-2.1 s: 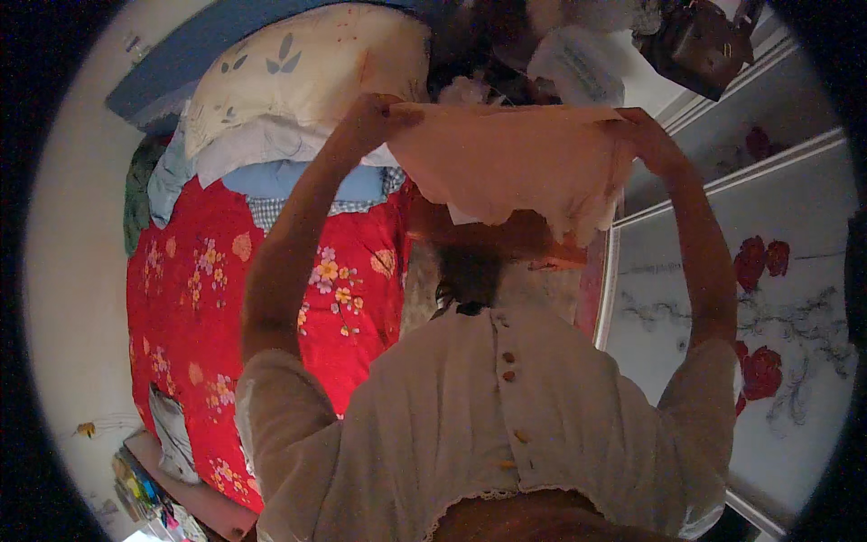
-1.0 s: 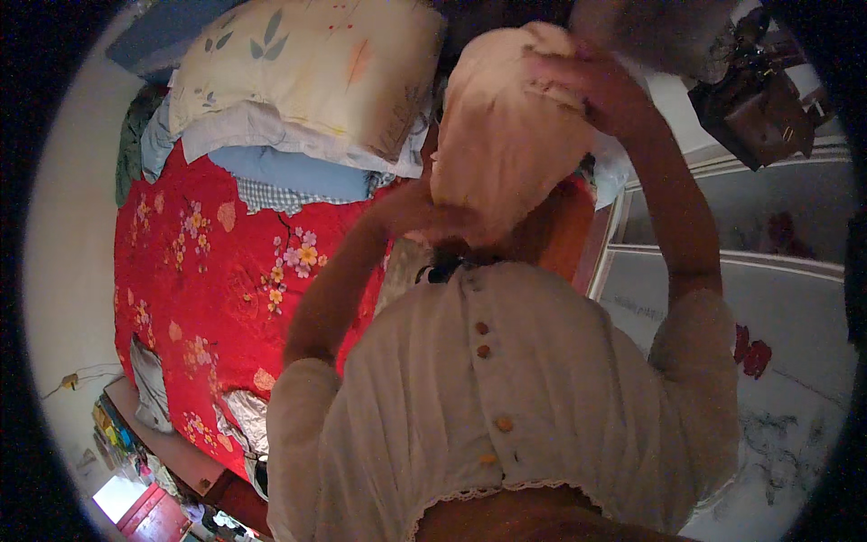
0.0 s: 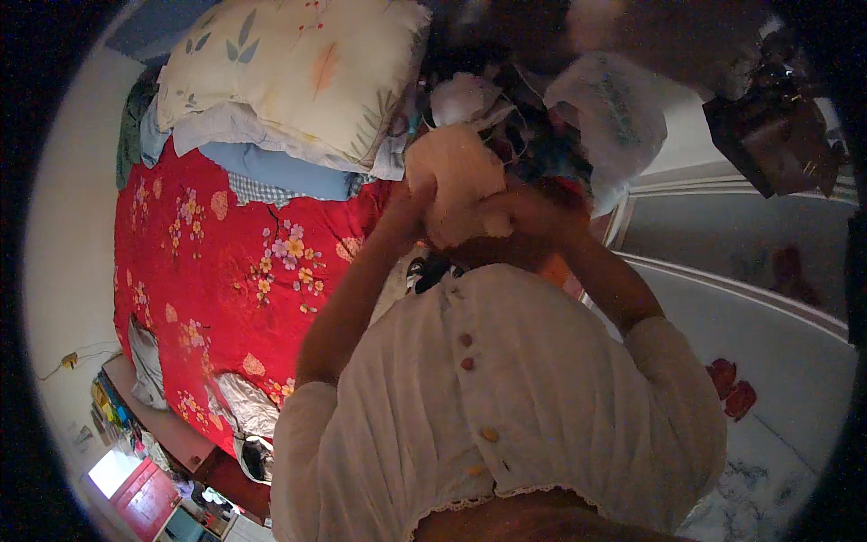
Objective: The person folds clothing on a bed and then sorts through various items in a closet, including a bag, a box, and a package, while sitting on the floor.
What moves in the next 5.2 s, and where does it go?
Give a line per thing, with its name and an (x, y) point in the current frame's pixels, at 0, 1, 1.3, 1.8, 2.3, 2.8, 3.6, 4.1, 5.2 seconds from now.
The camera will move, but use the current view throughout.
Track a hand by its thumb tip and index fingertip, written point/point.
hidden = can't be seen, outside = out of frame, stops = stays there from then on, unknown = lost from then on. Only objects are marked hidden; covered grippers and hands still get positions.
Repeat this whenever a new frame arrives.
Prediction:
peach underwear: (455, 183) (451, 113) (407, 97) (404, 52) (257, 160) (489, 60) hidden hidden hidden
left hand: (434, 181)/(439, 169) (396, 250)/(400, 240) (389, 259)/(392, 250) (327, 306)/(328, 296) (272, 286)/(278, 271) (293, 284)/(304, 278) (303, 291)/(310, 281) (312, 332)/(314, 327) (316, 452)/(321, 447)
right hand: (481, 201)/(463, 182) (469, 104)/(459, 97) (420, 82)/(413, 77) (408, 63)/(405, 42) (263, 157)/(261, 137) (535, 53)/(517, 42) (542, 50)/(553, 44) (476, 38)/(486, 25) (242, 368)/(235, 349)

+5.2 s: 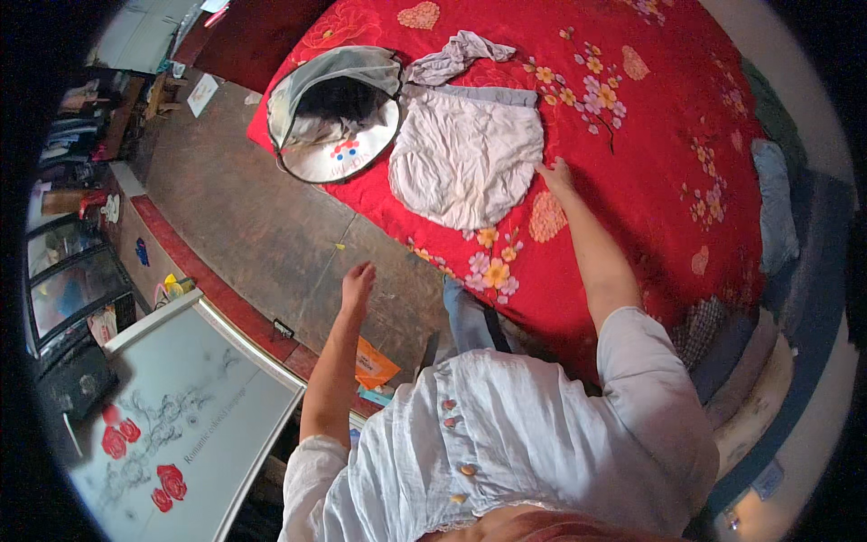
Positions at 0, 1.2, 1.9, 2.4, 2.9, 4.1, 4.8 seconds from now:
pale pink underwear with dark patch: (457, 58) (385, 136) (326, 183) (284, 299) (274, 330) (266, 363) (213, 266)
left hand: (371, 266)/(372, 265) (368, 93)/(399, 80) (210, 265)/(227, 241) (245, 332)/(223, 300) (209, 372)/(209, 355) (225, 398)/(212, 367) (233, 358)/(210, 319)
right hand: (533, 163)/(556, 157) (429, 252)/(421, 247) (341, 143)/(332, 141) (220, 322)/(207, 297) (229, 346)/(204, 310) (192, 409)/(198, 390) (85, 361)/(94, 350)

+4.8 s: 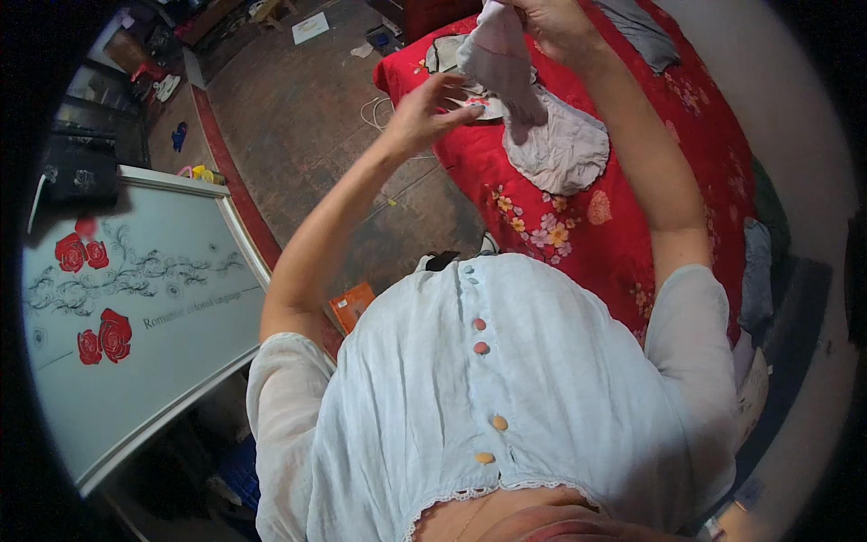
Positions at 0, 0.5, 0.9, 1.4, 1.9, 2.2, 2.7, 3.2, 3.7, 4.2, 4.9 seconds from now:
pale pink underwear with dark patch: (501, 61) (490, 113) (527, 105) (577, 95) (577, 157) (571, 153) (544, 165) (567, 148) (572, 177) (582, 160) (563, 133)
pale pink wrinkled underwear: (559, 146) (559, 146) (559, 146) (559, 146) (559, 146) (559, 146) (559, 146) (593, 124) (597, 152) (591, 145) (574, 113)
lavender-grey underwear: (583, 111) (583, 111) (583, 111) (583, 111) (583, 111) (583, 111) (583, 111) (586, 106) (581, 147) (586, 147) (575, 109)
left hand: (474, 110)/(465, 83) (510, 77)/(515, 64) (522, 116)/(525, 99) (483, 61)/(471, 53) (501, 119)/(500, 111) (530, 97)/(527, 92) (495, 149)/(478, 145) (550, 140)/(546, 131) (558, 172)/(552, 157) (583, 161)/(582, 162) (578, 112)/(576, 112)
right hand: outside (554, 27)/(555, 12) (537, 48)/(515, 35) (684, 67)/(678, 54) (645, 182)/(640, 174) (626, 157)/(623, 157) (552, 176)/(544, 165) (578, 140)/(575, 137) (593, 173)/(603, 185) (595, 161)/(600, 159) (572, 131)/(568, 128)

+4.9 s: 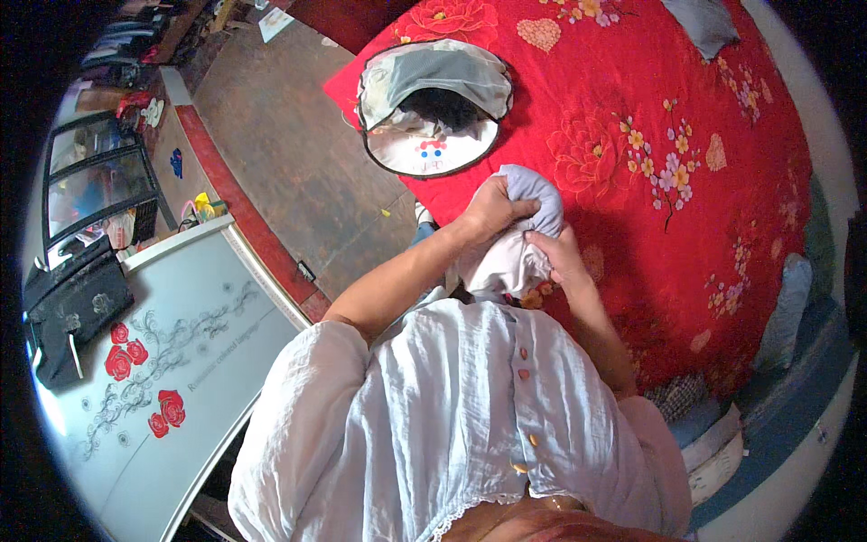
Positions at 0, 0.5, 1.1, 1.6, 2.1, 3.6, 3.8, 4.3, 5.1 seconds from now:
pale pink underwear with dark patch: (512, 241) (486, 183) (386, 71) hidden hidden hidden hidden hidden hidden
pale pink wrinkled underwear: (512, 241) (476, 176) (375, 63) hidden hidden hidden hidden hidden hidden
lavender-grey underwear: (528, 210) (513, 154) (387, 67) hidden hidden hidden hidden hidden hidden
white mesh bag with black trim: (433, 108) (436, 106) (429, 91) (428, 85) (425, 104) (457, 124) (468, 146) (391, 177) (342, 442)
left hand: (538, 205)/(538, 200) (388, 102)/(388, 94) (358, 62)/(361, 55) (379, 80)/(389, 68) (376, 127)/(384, 117) (373, 102)/(374, 99) (400, 143)/(405, 141) (405, 190)/(413, 176) (353, 456)/(344, 447)
right hand: (527, 233)/(528, 217) (515, 173)/(520, 165) (381, 105)/(379, 84) (384, 94)/(391, 89) (423, 87)/(429, 71) (497, 85)/(497, 82) (499, 104)/(499, 102) (354, 186)/(359, 183) (333, 468)/(327, 476)

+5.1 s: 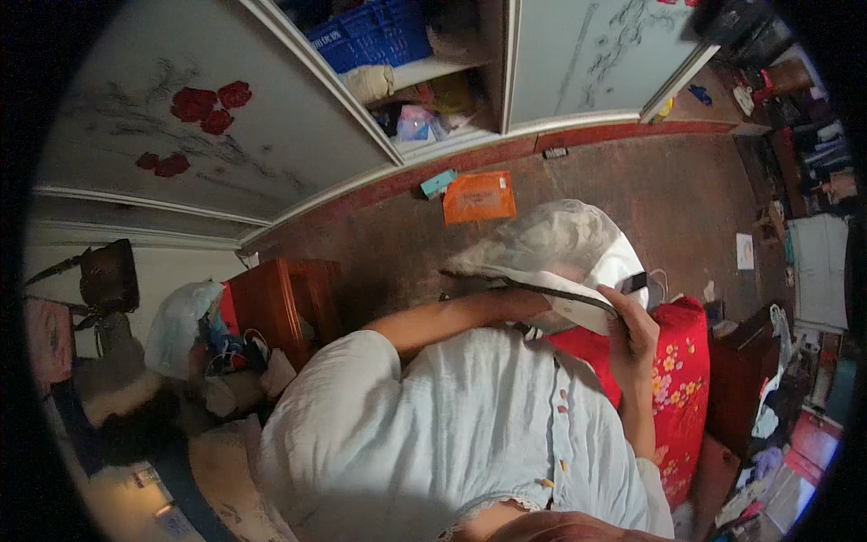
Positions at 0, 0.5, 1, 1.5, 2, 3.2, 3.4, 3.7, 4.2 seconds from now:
white mesh bag with black trim: (558, 264) (482, 269) (473, 141) (455, 24) outside (327, 4) stops
rolled beige cloth: (366, 84) (366, 84) (366, 84) (366, 84) (366, 84) (366, 84) (356, 97) (354, 98) (369, 35)
left hand: (576, 313)/(586, 302) (468, 268)/(483, 274) (486, 125)/(501, 124) (360, 41)/(365, 36) (336, 75)/(335, 77) (387, 109)/(378, 109) (369, 94)/(374, 110) (358, 91)/(371, 92) (364, 39)/(373, 33)
right hand: (612, 317)/(606, 298) (477, 337)/(490, 278) (507, 155)/(491, 125) (509, 14)/(504, 0) outside (524, 193)/(525, 198) (564, 258)/(565, 263) (586, 271)/(584, 273) (552, 211)/(550, 211)

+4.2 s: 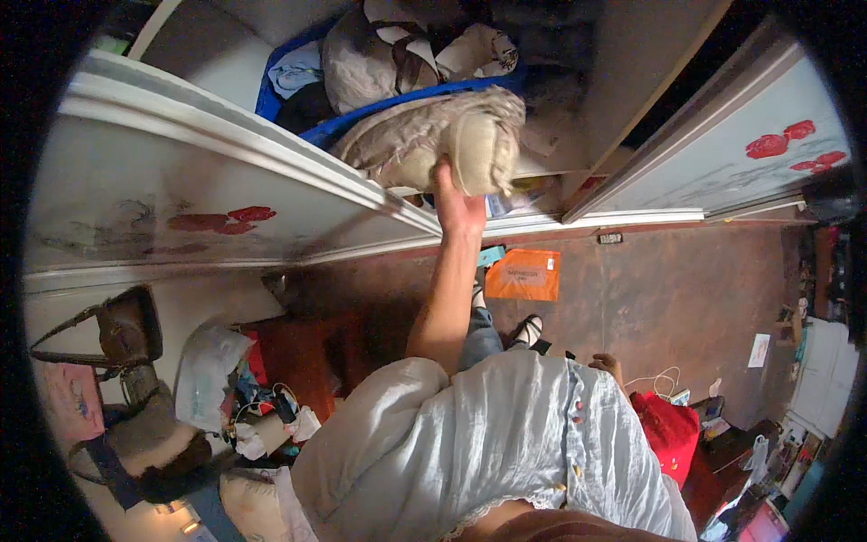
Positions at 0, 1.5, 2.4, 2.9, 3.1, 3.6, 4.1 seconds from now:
rolled beige cloth: (440, 140) (420, 62) (427, 44) (427, 44) (427, 44) (427, 44) hidden
left hand: (434, 158)/(447, 138) (427, 61)/(406, 44) (444, 348)/(449, 336) (445, 336)/(449, 327) (498, 344)/(501, 334) (525, 414)/(528, 407) (498, 410)/(497, 410)
right hand: (595, 362)/(593, 357) (591, 389)/(588, 386) (547, 425)/(545, 423) (537, 449)/(536, 446) (539, 466)/(535, 467) (578, 456)/(575, 457) (610, 424)/(608, 423)

